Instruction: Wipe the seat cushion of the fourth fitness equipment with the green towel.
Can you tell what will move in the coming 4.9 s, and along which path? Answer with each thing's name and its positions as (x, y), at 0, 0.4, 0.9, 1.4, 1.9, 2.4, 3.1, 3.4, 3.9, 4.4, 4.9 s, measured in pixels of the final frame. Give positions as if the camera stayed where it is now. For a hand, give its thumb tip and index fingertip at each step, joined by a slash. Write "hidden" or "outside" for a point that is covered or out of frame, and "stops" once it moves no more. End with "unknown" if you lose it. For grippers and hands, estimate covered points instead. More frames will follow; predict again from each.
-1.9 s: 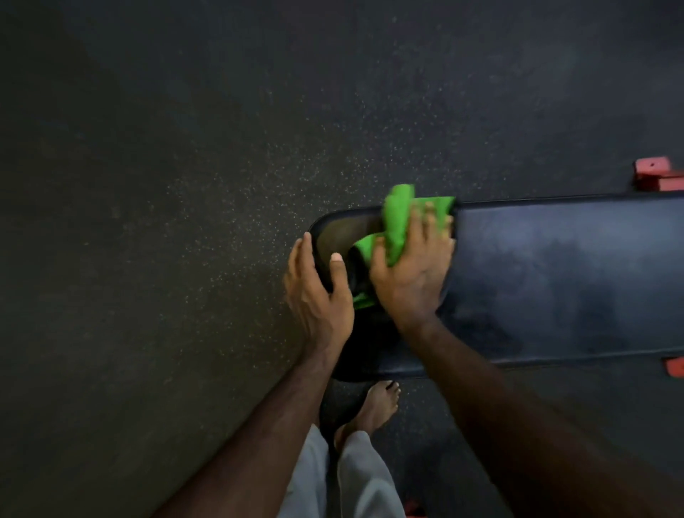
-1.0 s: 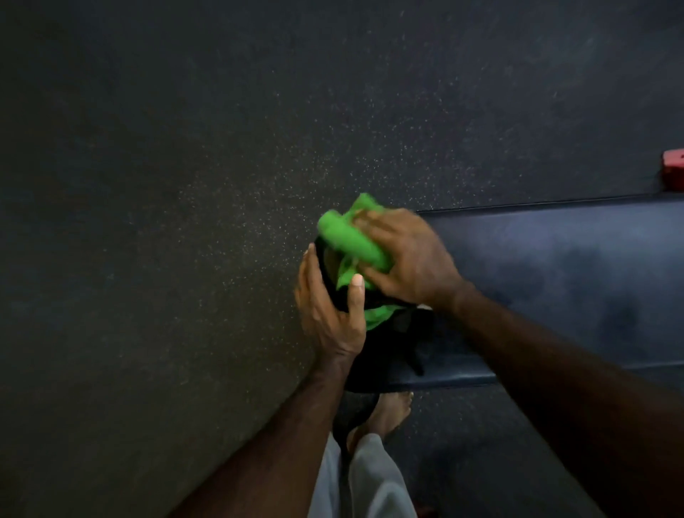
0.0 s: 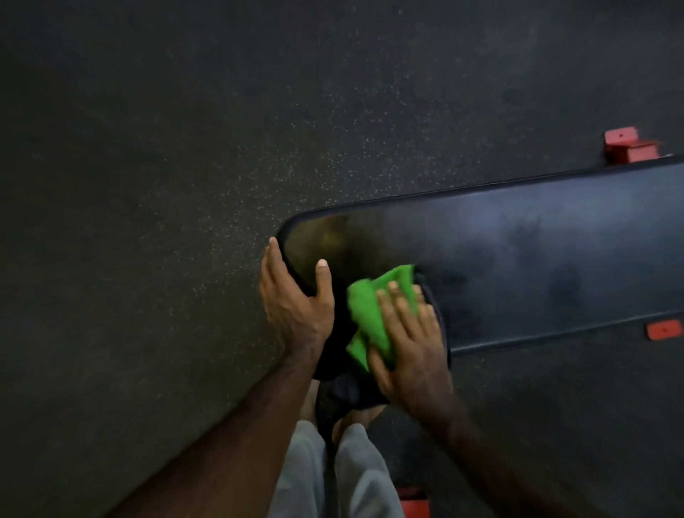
green towel: (379, 315) (369, 333) (320, 348) (284, 286) (391, 242) (442, 275) (443, 283) (404, 237) (320, 259) (305, 313) (343, 377)
left hand: (321, 261)/(273, 241) (320, 262)/(273, 240) (265, 292)/(282, 281) (237, 267)/(267, 264) (313, 249)/(286, 227) (373, 268)/(341, 235) (424, 279)/(394, 239) (389, 268)/(372, 240) (256, 257)/(254, 243) (239, 272)/(248, 262) (280, 276)/(248, 260)
right hand: (369, 348)/(383, 290) (357, 369)/(375, 309) (305, 389)/(317, 328) (269, 309)/(268, 251) (385, 238)/(418, 207) (427, 283)/(467, 249) (440, 308)/(455, 249) (383, 259)/(406, 211) (298, 256)/(300, 219) (256, 341)/(259, 301) (334, 407)/(311, 385)

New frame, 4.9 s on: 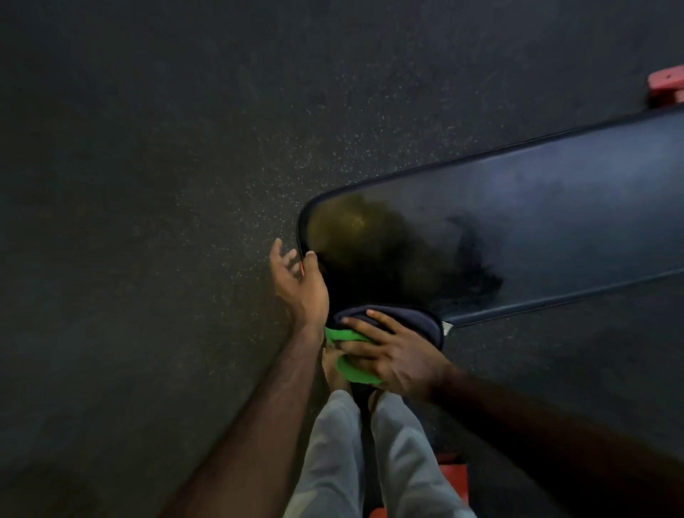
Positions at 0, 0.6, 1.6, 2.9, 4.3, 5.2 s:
green towel: (372, 344) (462, 287) (486, 230) outside (429, 230) (665, 212)
left hand: (306, 254)/(276, 241) (373, 259)/(348, 219) (384, 252)/(365, 216) outside/(671, 159) (407, 277)/(390, 247) (586, 203)/(559, 166)
right hand: (365, 371)/(343, 353) (446, 292)/(447, 252) (480, 227)/(504, 186) outside (420, 259)/(419, 218) (639, 234)/(649, 193)

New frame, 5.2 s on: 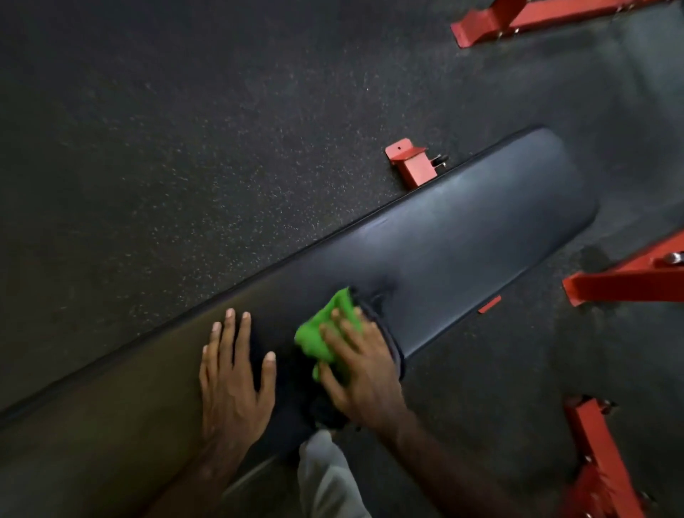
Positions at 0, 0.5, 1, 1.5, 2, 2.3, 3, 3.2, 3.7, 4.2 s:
green towel: (340, 340) (338, 367) (321, 363) (289, 378) (240, 384) (169, 469) (23, 454) outside outside outside
left hand: (268, 356)/(244, 318) (265, 357)/(241, 320) (234, 360)/(231, 326) (160, 409)/(154, 367) (124, 439)/(118, 395) (88, 476)/(72, 432) outside outside outside outside
right hand: (324, 368)/(325, 325) (340, 394)/(321, 349) (315, 389)/(309, 342) (280, 396)/(284, 345) (238, 395)/(248, 344) (168, 506)/(161, 443) outside outside outside outside

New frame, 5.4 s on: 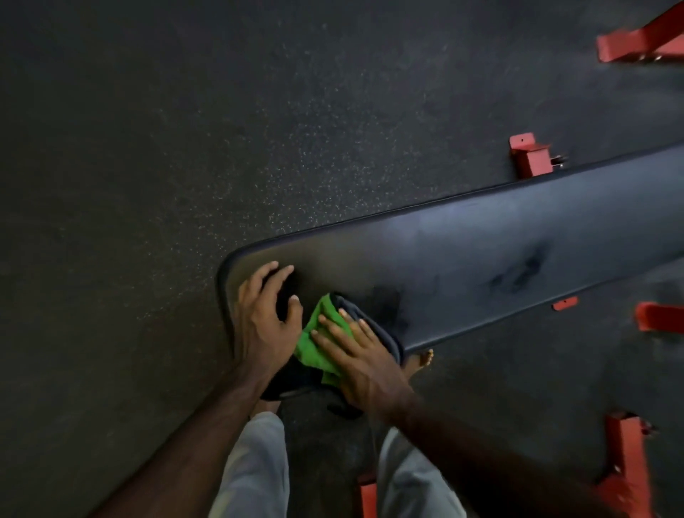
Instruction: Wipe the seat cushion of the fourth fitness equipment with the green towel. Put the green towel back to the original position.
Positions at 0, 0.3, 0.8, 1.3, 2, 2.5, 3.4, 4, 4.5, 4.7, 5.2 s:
green towel: (337, 342) (372, 317) (415, 306) (497, 291) (452, 319) (430, 307) hidden hidden hidden hidden hidden
left hand: (293, 298)/(289, 270) (319, 291)/(316, 262) (393, 280)/(389, 250) (469, 259)/(467, 230) (451, 251)/(455, 235) (399, 274)/(427, 285) unknown
right hand: (327, 376)/(316, 328) (359, 333)/(379, 292) (409, 329)/(412, 284) (491, 311)/(491, 271) (437, 325)/(433, 282) (447, 288)/(429, 258) unknown

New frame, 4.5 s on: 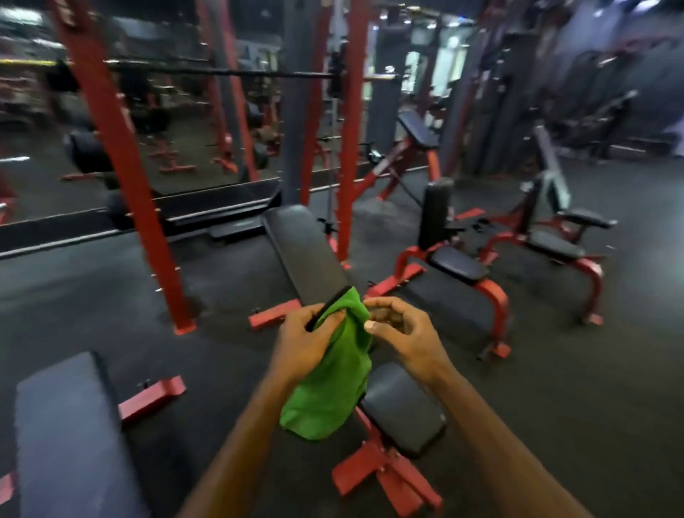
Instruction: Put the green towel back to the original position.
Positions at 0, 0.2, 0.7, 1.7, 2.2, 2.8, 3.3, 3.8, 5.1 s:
green towel: (333, 368) (441, 399) outside outside outside outside outside outside outside
left hand: (343, 313)/(347, 317) (441, 333)/(436, 337) outside outside outside outside outside outside outside
right hand: (366, 326)/(365, 307) (466, 343)/(453, 316) outside outside outside outside outside outside outside

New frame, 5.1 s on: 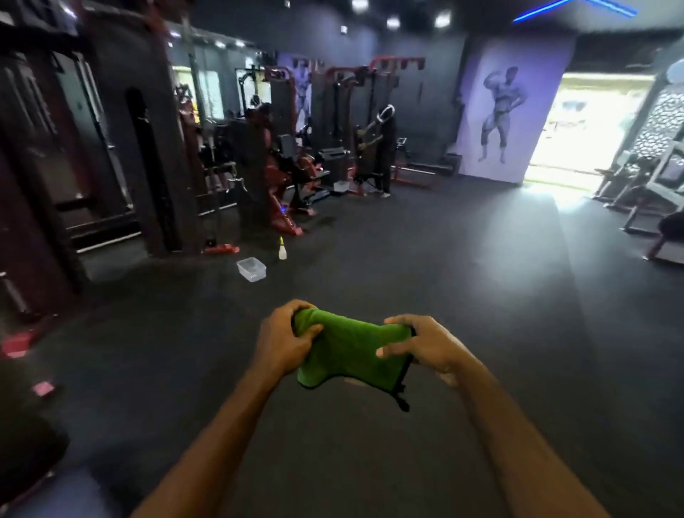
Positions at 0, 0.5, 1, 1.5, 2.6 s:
green towel: (353, 350) (321, 228) (310, 190) (293, 176) (259, 171)
left hand: (321, 327)/(315, 311) (299, 216)/(297, 216) (294, 179)/(291, 181) (287, 168)/(282, 169) (255, 169)/(254, 169)
right hand: (376, 358)/(383, 327) (336, 220)/(345, 224) (319, 179)/(321, 181) (296, 165)/(299, 169) (258, 168)/(258, 167)

